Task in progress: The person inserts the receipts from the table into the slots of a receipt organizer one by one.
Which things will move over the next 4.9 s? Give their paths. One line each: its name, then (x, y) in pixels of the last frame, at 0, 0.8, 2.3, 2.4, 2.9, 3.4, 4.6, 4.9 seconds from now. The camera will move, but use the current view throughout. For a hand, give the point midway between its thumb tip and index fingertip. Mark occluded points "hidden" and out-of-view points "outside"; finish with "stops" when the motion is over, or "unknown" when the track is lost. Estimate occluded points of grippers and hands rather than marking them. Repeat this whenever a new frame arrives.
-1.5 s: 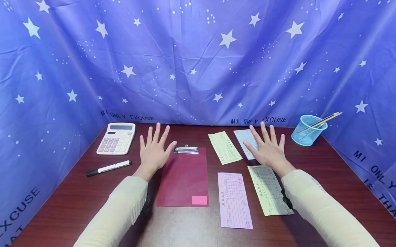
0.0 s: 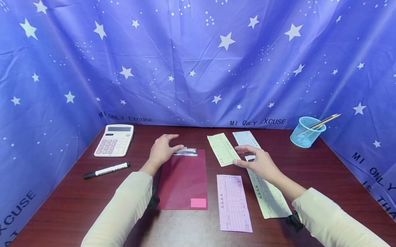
left hand: (182, 141) (185, 150) (187, 153) stops
right hand: (238, 156) (234, 179) (234, 185) (235, 185) (234, 185) (233, 184) (234, 184) (238, 183)

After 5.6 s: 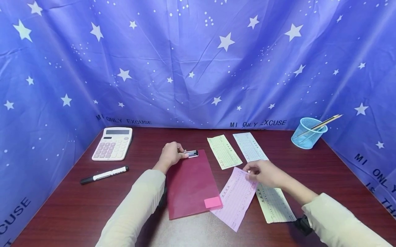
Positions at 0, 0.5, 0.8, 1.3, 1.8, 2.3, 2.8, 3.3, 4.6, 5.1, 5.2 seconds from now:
pink receipt: (236, 198) (248, 172) (248, 157) (239, 161) (228, 166) (217, 168) (203, 176) (198, 181) (191, 178) (187, 168) (187, 168)
right hand: (249, 178) (265, 155) (268, 142) (260, 145) (252, 148) (242, 153) (225, 166) (220, 172) (208, 171) (202, 164) (202, 163)

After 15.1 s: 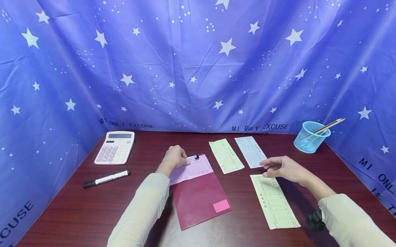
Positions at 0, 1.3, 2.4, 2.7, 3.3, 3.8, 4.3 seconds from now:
pale yellow receipt: (273, 200) (271, 203) (218, 173) (200, 171) (190, 176) stops
right hand: (265, 172) (272, 185) (238, 161) (221, 161) (210, 164) (206, 172) (203, 171)

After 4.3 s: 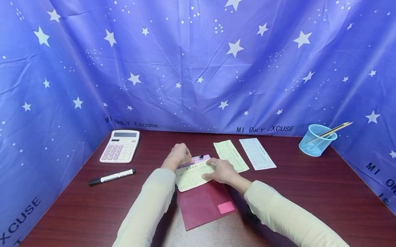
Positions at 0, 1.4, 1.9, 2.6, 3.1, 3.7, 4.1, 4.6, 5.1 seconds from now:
right hand: (208, 171) (205, 170) (203, 169) (202, 168) (202, 167) (202, 169) (201, 169) (201, 168) (201, 175)

